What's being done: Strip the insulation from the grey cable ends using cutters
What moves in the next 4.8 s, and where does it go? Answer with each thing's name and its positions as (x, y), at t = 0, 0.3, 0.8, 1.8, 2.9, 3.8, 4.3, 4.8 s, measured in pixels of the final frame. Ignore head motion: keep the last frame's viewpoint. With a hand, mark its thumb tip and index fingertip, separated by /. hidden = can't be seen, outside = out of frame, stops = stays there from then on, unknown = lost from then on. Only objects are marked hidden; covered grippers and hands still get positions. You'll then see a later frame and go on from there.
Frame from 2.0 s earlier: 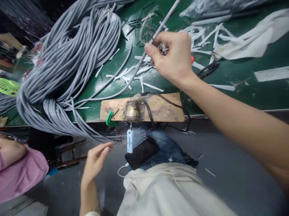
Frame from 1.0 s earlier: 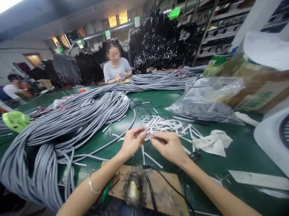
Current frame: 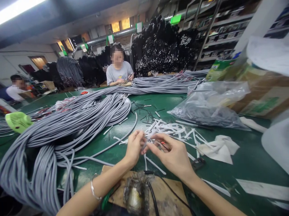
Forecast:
grey cable: (143, 142) (144, 138) (140, 139) (143, 142) (146, 145) (146, 146) (146, 140) (129, 124)
thin dark blade tool: (159, 143) (161, 142) (160, 144) hidden hidden hidden (164, 140) (181, 129)
left hand: (145, 130)/(144, 136) (148, 133)/(148, 138) (137, 123)/(136, 134) (146, 139)/(146, 141) (151, 145)/(154, 143) (153, 148)/(140, 150) (153, 144)/(151, 138) (128, 122)/(130, 128)
right hand: (150, 142)/(151, 139) (153, 139)/(152, 144) (153, 141)/(152, 146) (176, 133)/(175, 134) (164, 137)/(165, 143) unknown

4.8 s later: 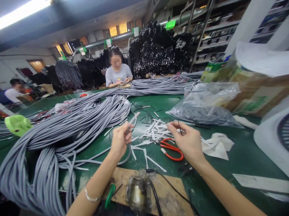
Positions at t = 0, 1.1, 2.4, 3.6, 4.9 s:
grey cable: (130, 124) (144, 146) (151, 150) (140, 135) (151, 131)
thin dark blade tool: (180, 127) hidden (169, 136) (161, 147) hidden
left hand: (129, 121)/(131, 128) (146, 129)/(149, 137) (156, 143)/(152, 146) (147, 134)/(147, 135) (155, 132)/(150, 136)
right hand: (166, 125)/(167, 127) (158, 148)/(152, 149) (156, 137)/(159, 145) (156, 145)/(152, 149) (162, 136)/(163, 144)

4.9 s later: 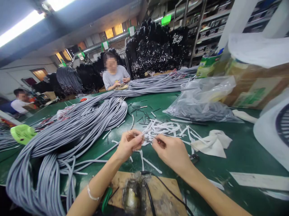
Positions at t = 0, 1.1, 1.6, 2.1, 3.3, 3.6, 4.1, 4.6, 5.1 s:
grey cable: (142, 135) (143, 145) (148, 145) (144, 144) (143, 140) (147, 148) (148, 143) (142, 138) (131, 131)
thin dark blade tool: hidden hidden hidden hidden (160, 140) (163, 138) (176, 133) (170, 137) (164, 140)
left hand: (143, 137)/(141, 140) (145, 145)/(148, 147) (150, 147)/(154, 148) (146, 144)/(149, 147) (144, 140)/(147, 144) (152, 149)/(153, 151) (147, 146)/(154, 137) (140, 138)/(146, 139) (132, 132)/(134, 132)
right hand: (154, 139)/(156, 146) (162, 131)/(165, 139) (156, 140)/(160, 150) (155, 137)/(153, 142) (152, 139)/(151, 138) (149, 140)/(158, 149) (162, 133)/(166, 143) (156, 140)/(162, 151) (151, 141)/(158, 151)

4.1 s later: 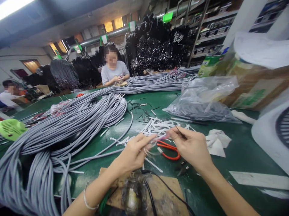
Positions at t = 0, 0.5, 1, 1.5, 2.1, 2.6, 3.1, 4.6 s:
grey cable: (151, 141) (146, 136) (133, 128) (131, 124) (141, 131) (141, 131) (147, 136) (142, 133)
black cutters: (184, 167) (184, 167) (184, 167) (184, 167) (172, 145) (144, 133) (161, 134) (162, 144)
thin dark blade tool: (180, 132) (173, 135) (167, 138) (151, 160) stops
left hand: (150, 145)/(158, 136) (143, 136)/(148, 137) (134, 130)/(136, 129) (134, 125)/(135, 124) (141, 133)/(143, 137) (143, 133)/(143, 141) (149, 141)/(148, 137) (146, 134)/(143, 135)
right hand: (167, 131)/(170, 142) (162, 139)/(166, 151) (155, 140)/(162, 150) (149, 159)/(144, 156) (175, 146)/(171, 144) (146, 134)/(149, 135) (150, 130)/(154, 139) (173, 148)/(166, 145)

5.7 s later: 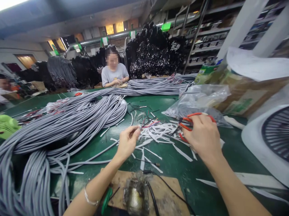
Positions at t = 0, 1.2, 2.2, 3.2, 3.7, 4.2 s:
grey cable: (138, 128) (143, 141) (147, 138) (141, 133) (142, 134) (144, 139)
orange-handled scissors: (190, 124) (164, 149) (188, 130) (176, 141) (175, 141) (167, 145)
black cutters: (186, 124) hidden hidden (215, 150) stops
left hand: (142, 129)/(142, 130) (147, 141)/(149, 147) (154, 142)/(153, 136) (145, 135)/(145, 133) (145, 135)/(146, 133) (147, 137)/(151, 140)
right hand: (183, 125)/(183, 121) (157, 148)/(156, 146) (179, 126)/(181, 123) (164, 134)/(170, 139) (163, 135)/(170, 140) (159, 140)/(162, 140)

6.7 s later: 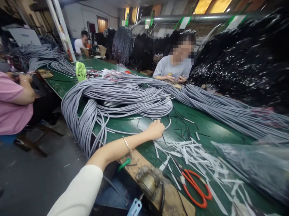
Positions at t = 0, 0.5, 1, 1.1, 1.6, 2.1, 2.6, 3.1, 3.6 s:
grey cable: (163, 130) (181, 133) (197, 152) (197, 151) (201, 156) (195, 148) (196, 151) (195, 153) (193, 151)
thin dark blade tool: hidden (168, 165) (240, 174) (271, 178) (244, 168) (230, 174) (224, 174) (223, 176) hidden
left hand: (161, 132)/(162, 129) (183, 134)/(183, 131) (199, 150)/(201, 150) (200, 152)/(200, 154) (204, 160)/(209, 160) (202, 152)/(208, 150) (203, 154)/(210, 152) (204, 155)/(208, 157) (203, 153)/(203, 152)

